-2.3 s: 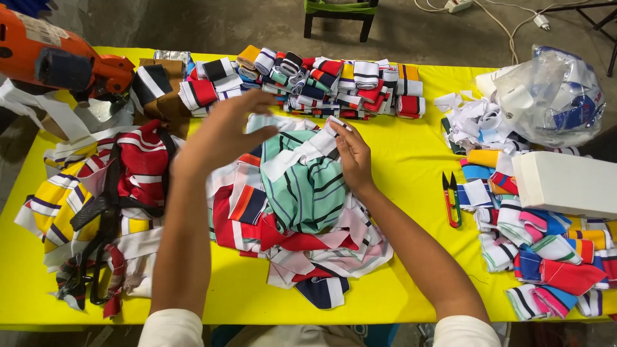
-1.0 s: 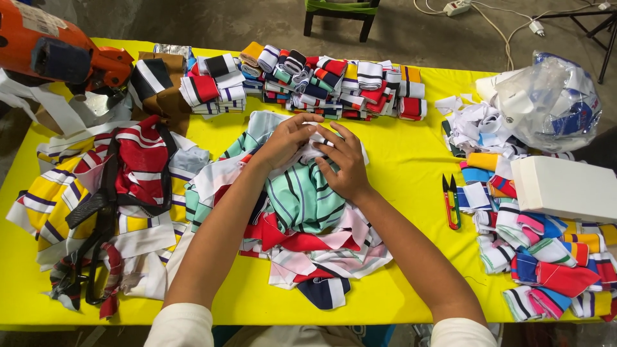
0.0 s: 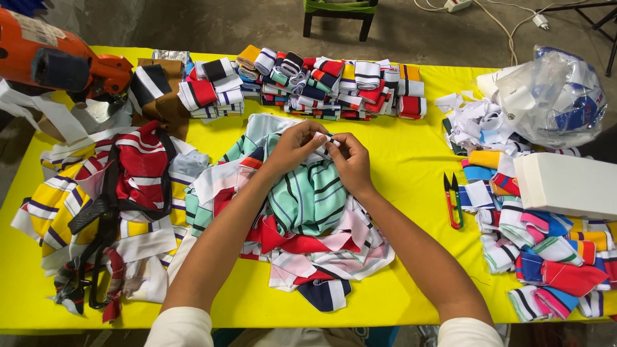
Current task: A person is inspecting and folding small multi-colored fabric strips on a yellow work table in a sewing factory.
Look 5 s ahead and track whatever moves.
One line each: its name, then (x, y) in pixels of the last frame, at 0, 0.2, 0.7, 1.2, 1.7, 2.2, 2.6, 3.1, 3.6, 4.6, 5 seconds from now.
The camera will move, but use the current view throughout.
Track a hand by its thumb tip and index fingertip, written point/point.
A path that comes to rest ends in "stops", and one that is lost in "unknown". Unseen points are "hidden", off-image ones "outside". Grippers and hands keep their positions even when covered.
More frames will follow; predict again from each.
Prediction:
right hand: (329, 142)/(329, 141) (328, 143)/(327, 141) (332, 143)/(330, 141) (335, 144)/(335, 136) (320, 151)/(337, 116) (321, 150)/(336, 116) (330, 145)/(327, 142) (333, 142)/(330, 138) (336, 138)/(335, 132) (333, 141)/(341, 132) (328, 144)/(327, 139)

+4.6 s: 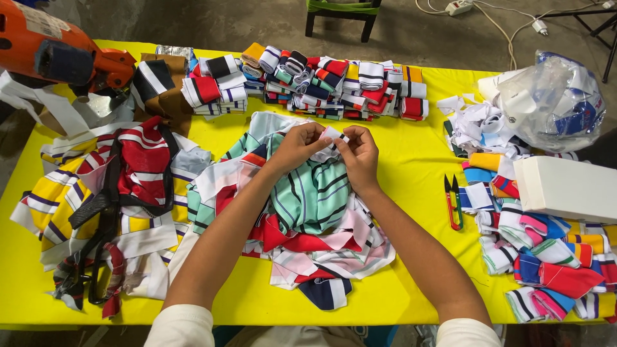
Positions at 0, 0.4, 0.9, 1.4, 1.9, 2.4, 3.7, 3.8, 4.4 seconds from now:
left hand: (330, 139)/(332, 136) (329, 136)/(333, 132) (329, 139)/(331, 130) (323, 133)/(329, 124) (315, 132)/(326, 128) (323, 140)/(326, 124) (326, 137)/(326, 129) (326, 137)/(327, 128) (325, 136)/(327, 123)
right hand: (336, 141)/(344, 132) (332, 144)/(331, 139) (334, 144)/(331, 141) (330, 144)/(330, 136) (339, 143)/(334, 136) (337, 140)/(335, 130) (331, 144)/(330, 137) stops

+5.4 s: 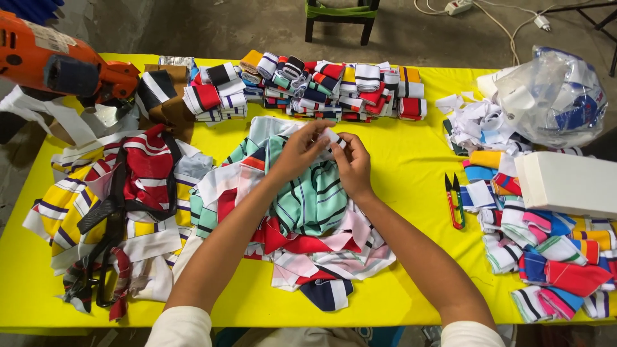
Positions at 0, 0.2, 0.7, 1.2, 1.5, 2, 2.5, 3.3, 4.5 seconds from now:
white fabric strip with black stripe: (333, 139) (335, 139) (332, 143) (332, 142) (332, 142) (334, 141) (327, 142) (319, 139) (332, 140)
left hand: (327, 141)/(333, 124) (328, 140)/(334, 123) (327, 138)/(334, 135) (327, 139)/(330, 138) (326, 138)/(331, 134) (327, 139)/(329, 133) (323, 137)/(322, 129) (318, 134)/(316, 117) (330, 138)/(333, 130)

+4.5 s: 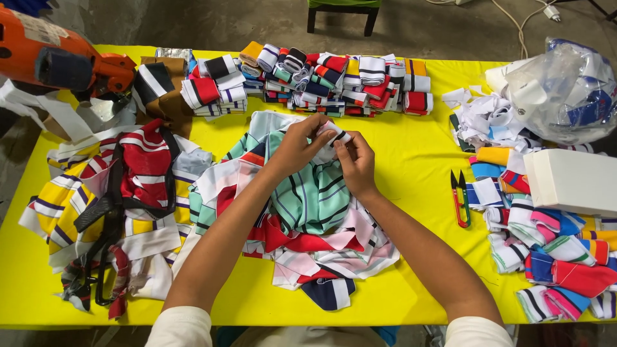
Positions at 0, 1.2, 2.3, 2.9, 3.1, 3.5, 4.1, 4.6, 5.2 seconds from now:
white fabric strip with black stripe: (335, 136) (342, 126) (336, 125) (336, 129) (389, 88) (428, 52) (411, 67) (403, 65) (410, 66)
left hand: (332, 133)/(336, 125) (327, 115)/(338, 110) (336, 129)/(337, 120) (332, 127)/(336, 119) (331, 140)/(334, 133) (332, 149)/(334, 146) stops
right hand: (338, 143)/(336, 138) (354, 124)/(355, 112) (345, 124)/(341, 119) (343, 126)/(341, 124) (403, 86)/(401, 84) (437, 48)/(437, 47) (424, 58)/(434, 54) (414, 69)/(410, 69) (436, 53)/(431, 50)

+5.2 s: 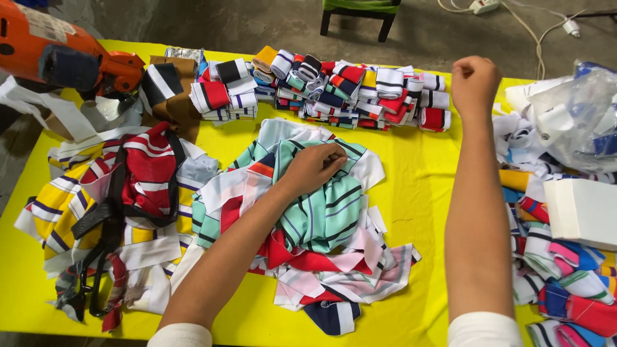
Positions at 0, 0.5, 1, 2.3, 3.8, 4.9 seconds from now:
white fabric strip with red stripe: (287, 130) (287, 130) (287, 130) (352, 165) (304, 116) (417, 128)
left hand: (345, 162)/(346, 159) (316, 133)/(326, 150) (328, 151)/(321, 138) (348, 173)/(345, 154) (285, 122)/(308, 125) (312, 159)/(302, 161)
right hand: (460, 70)/(454, 66) (344, 151)/(345, 149) (334, 168)/(334, 163) (341, 164)/(355, 167) (354, 192)/(359, 186) (524, 109)/(526, 113)

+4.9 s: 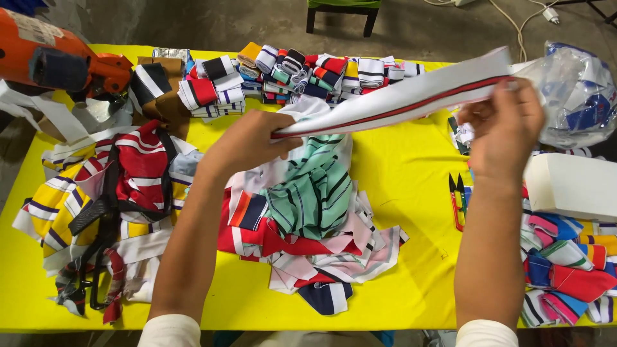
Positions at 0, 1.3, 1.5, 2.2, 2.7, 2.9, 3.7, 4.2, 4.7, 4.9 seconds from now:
white fabric strip with red stripe: (390, 102) (345, 115) (334, 139) (380, 117) (310, 176) (332, 191) (377, 170) (256, 108) (222, 73) (247, 86)
left hand: (300, 145)/(291, 147) (242, 92)/(253, 75) (323, 144)/(334, 138) (261, 95)/(259, 93) (280, 129)/(296, 127) (325, 153)/(339, 150) (328, 249)/(340, 255) (129, 143)/(172, 123) (25, 54)/(32, 18) (120, 54)/(138, 10)
right hand: (495, 85)/(497, 88) (475, 92)/(503, 77) (345, 178)/(350, 134) (437, 121)/(432, 130) (342, 184)/(353, 123) (359, 173)/(350, 151) (444, 99)/(443, 91) (444, 102)/(446, 101) (464, 104)/(464, 104) (456, 107)/(450, 109)

